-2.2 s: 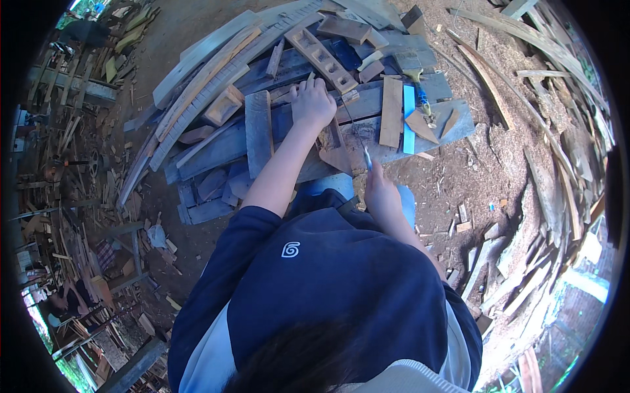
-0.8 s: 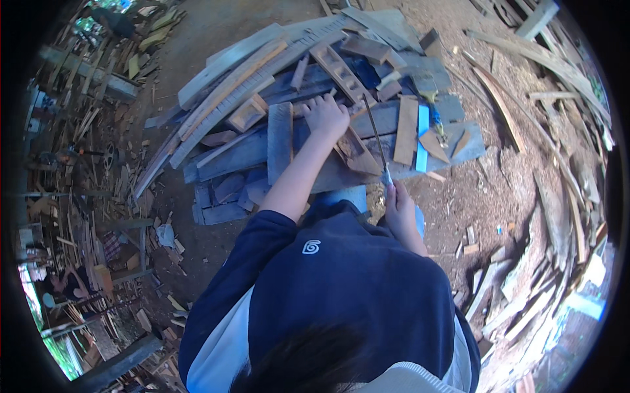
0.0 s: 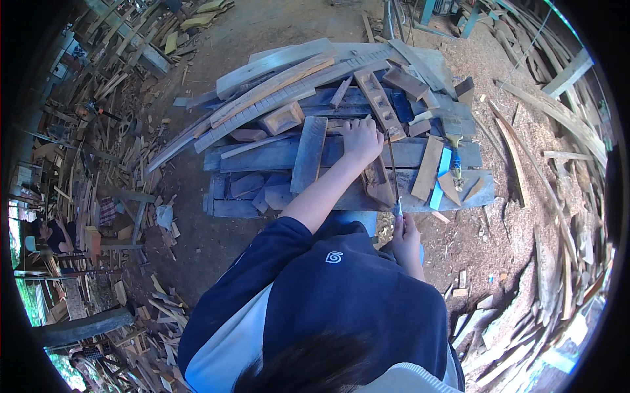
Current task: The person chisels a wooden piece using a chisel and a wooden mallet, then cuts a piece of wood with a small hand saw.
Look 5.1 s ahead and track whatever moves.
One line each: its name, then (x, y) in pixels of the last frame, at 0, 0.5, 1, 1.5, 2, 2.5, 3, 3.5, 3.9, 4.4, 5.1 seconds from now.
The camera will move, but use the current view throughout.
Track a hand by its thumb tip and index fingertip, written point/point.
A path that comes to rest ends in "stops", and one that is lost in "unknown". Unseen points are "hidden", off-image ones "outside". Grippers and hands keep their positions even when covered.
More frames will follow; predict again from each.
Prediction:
small hand saw: (396, 185) (398, 187) (404, 191) (405, 192) (403, 192) (399, 194) (397, 193) (397, 192) (398, 190) (398, 188) (390, 156)
small pale wood strip: (383, 139) (382, 152) (382, 152) (382, 152) (374, 145) (375, 144) (383, 140) stops
left hand: (376, 132)/(370, 121) (241, 210)/(384, 180) (137, 341)/outside (385, 169)/(370, 148) (358, 150)/(357, 142) (364, 137)/(356, 129) (369, 128)/(364, 126) (368, 130)/(364, 124) (367, 127)/(364, 125) (368, 131)/(364, 122) (369, 132)/(363, 127)
right hand: (399, 218)/(398, 214) (402, 220)/(402, 217) (406, 222)/(406, 220) (406, 228)/(405, 226) (407, 228)/(405, 227) (403, 228)/(403, 226) (402, 228)/(402, 224) (402, 228)/(401, 225) (404, 223)/(404, 219) (404, 223)/(405, 219) (396, 176)/(397, 176)

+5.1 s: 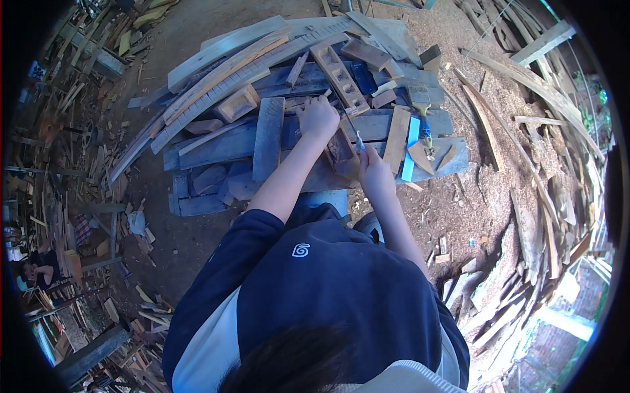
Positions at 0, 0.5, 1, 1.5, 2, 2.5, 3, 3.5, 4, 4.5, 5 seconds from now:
small hand saw: (354, 131) (367, 164) (367, 153) (370, 166) (357, 129) (384, 170) (362, 152) (352, 126) (360, 154) (356, 142) (365, 162)
right hand: (364, 152)/(365, 151) (376, 195)/(375, 192) (377, 181)/(376, 176) (379, 192)/(377, 191) (366, 150)/(366, 154) (389, 206)/(387, 207) (370, 175)/(374, 170) (360, 156)/(365, 148) (371, 187)/(375, 177) (366, 171)/(370, 163) (375, 191)/(372, 187)

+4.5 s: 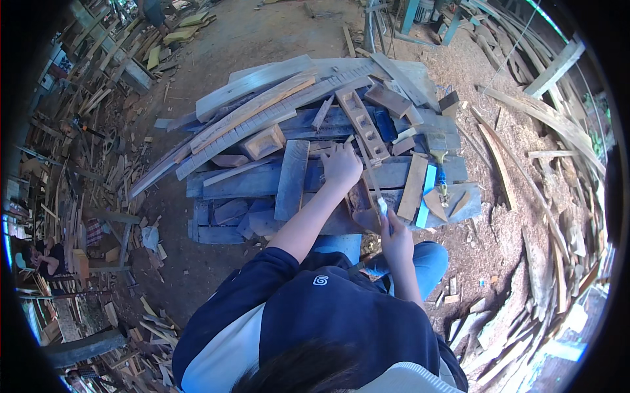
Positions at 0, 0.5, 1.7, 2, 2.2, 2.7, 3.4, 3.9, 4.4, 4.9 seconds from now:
small hand saw: (377, 190) (384, 209) (384, 194) (379, 184) (384, 204) (377, 177) (379, 174) (387, 209) (387, 200) (381, 170)
right hand: (385, 218)/(388, 210) (391, 238)/(389, 233) (390, 215)/(390, 218) (383, 205)/(384, 210) (391, 231)/(390, 233) (381, 196)/(381, 202) (382, 194)/(382, 201) (391, 228)/(390, 234) (391, 220)/(391, 226) (387, 192)/(385, 198)

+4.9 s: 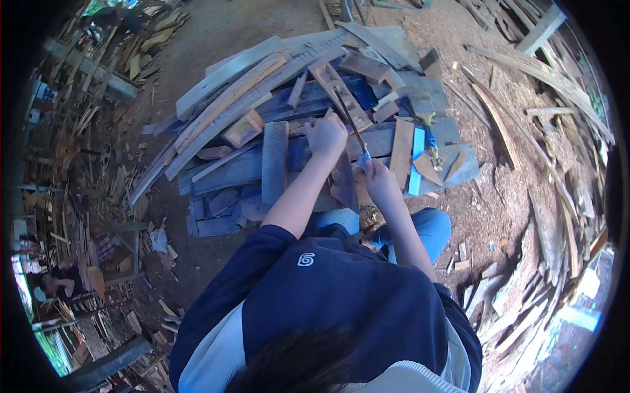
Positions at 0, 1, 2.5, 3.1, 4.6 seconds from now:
small hand saw: (359, 140) (367, 164) (367, 161) (363, 149) (373, 166)
right hand: (368, 162)/(369, 168) (377, 188)/(377, 192) (378, 188)/(378, 192) (371, 170)/(373, 176) (385, 192)/(386, 199)

